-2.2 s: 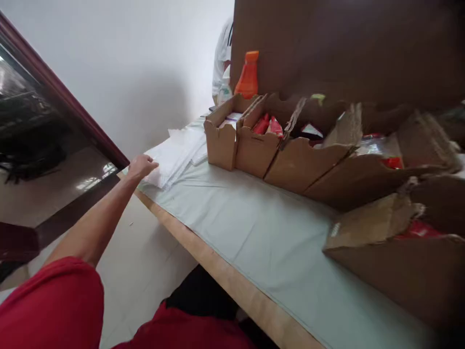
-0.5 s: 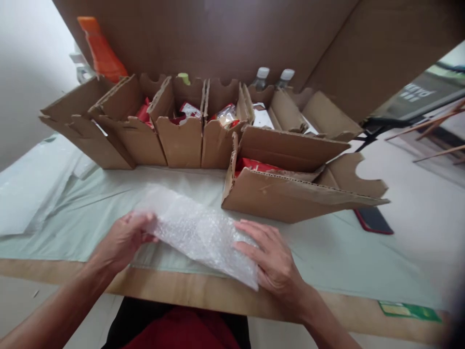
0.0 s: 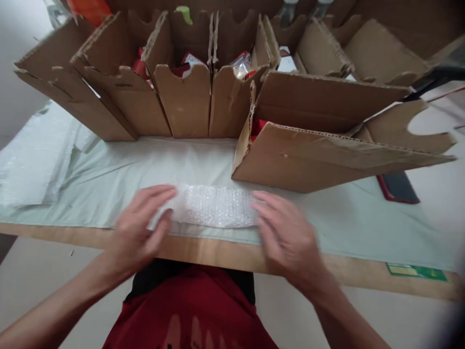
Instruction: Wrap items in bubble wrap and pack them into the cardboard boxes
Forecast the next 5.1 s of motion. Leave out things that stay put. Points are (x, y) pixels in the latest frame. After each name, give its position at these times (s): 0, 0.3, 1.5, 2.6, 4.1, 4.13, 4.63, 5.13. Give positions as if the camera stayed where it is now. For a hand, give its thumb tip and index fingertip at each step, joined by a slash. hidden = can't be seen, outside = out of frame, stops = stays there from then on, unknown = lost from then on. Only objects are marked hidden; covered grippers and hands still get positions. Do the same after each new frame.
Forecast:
bubble wrap sheet: (214, 207) (210, 207) (203, 191) (196, 192) (205, 192) (204, 192) (205, 200) (204, 193)
left hand: (170, 209)/(177, 190) (193, 223)/(196, 198) (176, 156)/(176, 134) (187, 214)/(191, 194) (190, 209)/(194, 195) (190, 207)/(195, 195) (198, 209)/(201, 194) (195, 199)/(196, 187)
right hand: (259, 215)/(243, 202) (220, 225)/(220, 199) (222, 230)/(224, 198) (216, 210)/(213, 192) (209, 207)/(202, 203) (209, 206)/(203, 201) (208, 206)/(201, 205) (213, 204)/(210, 198)

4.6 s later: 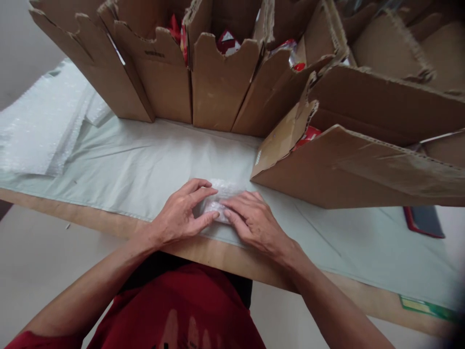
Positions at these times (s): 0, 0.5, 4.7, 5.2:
bubble wrap sheet: (222, 201) (222, 194) (458, 247) hidden
cardboard box with red packets: (360, 143) (360, 143) (461, 230) outside
left hand: (214, 210)/(218, 194) (212, 198)/(213, 185) (343, 313)/(421, 284) (287, 253)/(307, 247)
right hand: (224, 208)/(215, 205) (230, 207)/(227, 200) outside/(446, 250) (455, 218)/(453, 206)

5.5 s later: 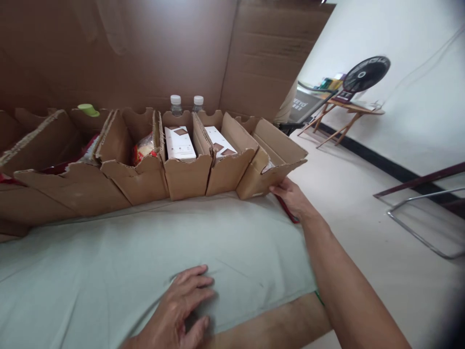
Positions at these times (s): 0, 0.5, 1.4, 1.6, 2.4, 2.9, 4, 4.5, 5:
cardboard box with red packets: (269, 161) (267, 154) (254, 152) stops
cardboard box with white carton: (227, 153) (227, 153) (308, 285) (311, 292) (140, 207) (150, 199) stops
left hand: (205, 315)/(218, 292) (213, 326)/(221, 302) (214, 275)/(207, 222) (218, 283)/(213, 232) (113, 257)/(110, 247) (111, 255)/(108, 243) outside outside unknown
right hand: (268, 188)/(267, 177) (265, 174)/(272, 159) outside unknown

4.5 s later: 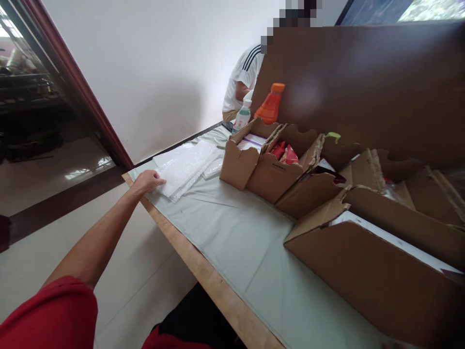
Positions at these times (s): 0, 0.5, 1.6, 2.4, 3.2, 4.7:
bubble wrap sheet: (178, 170) (187, 186) (326, 334) (319, 334) (255, 270) (251, 248)
left hand: (164, 182)/(158, 182) (181, 188)/(179, 190) outside/(332, 333) (254, 257)/(252, 247) (250, 253)/(265, 250) (232, 275)/(241, 263)

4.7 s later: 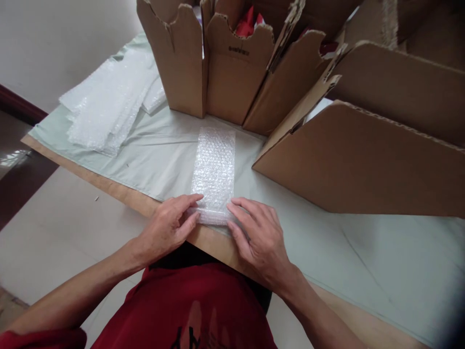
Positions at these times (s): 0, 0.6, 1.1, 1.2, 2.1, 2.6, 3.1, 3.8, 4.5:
cardboard box with white carton: (371, 145) (371, 145) (371, 145) (371, 145) (371, 145) (371, 145) (363, 156) (385, 150) (397, 152)
bubble wrap sheet: (214, 179) (215, 179) (216, 183) (216, 182) (222, 183) (227, 224) outside (417, 173) outside
left hand: (197, 211)/(206, 197) (198, 204)/(205, 196) (201, 208)/(210, 197) (201, 202)/(209, 192) (199, 188)/(197, 173) (239, 230)/(231, 214) (372, 160)/outside (370, 151)/(415, 133) (301, 151)/(331, 71)
right hand: (233, 221)/(226, 209) (229, 208)/(225, 199) (234, 207)/(223, 198) (235, 206)/(229, 193) (233, 198)/(230, 184) (254, 246)/(254, 208) unknown

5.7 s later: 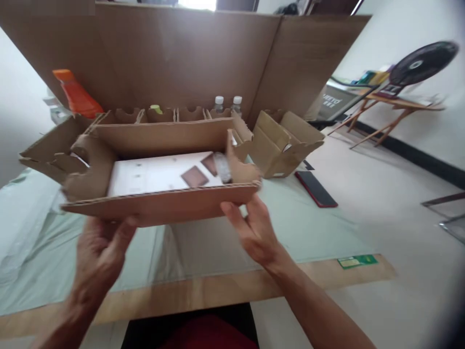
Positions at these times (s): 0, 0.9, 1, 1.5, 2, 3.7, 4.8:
cardboard box with white carton: (166, 174) (303, 185) (303, 184) (286, 168) (262, 143) (251, 141) hidden
cardboard box with white carton: (229, 116) (229, 116) (229, 116) (229, 116) (229, 116) (270, 212) (203, 171)
right hand: (224, 201)/(222, 182) (282, 245)/(305, 226) (282, 244)/(304, 225) (265, 230)/(272, 206) (252, 191)/(249, 172) (277, 247)/(284, 237) unknown

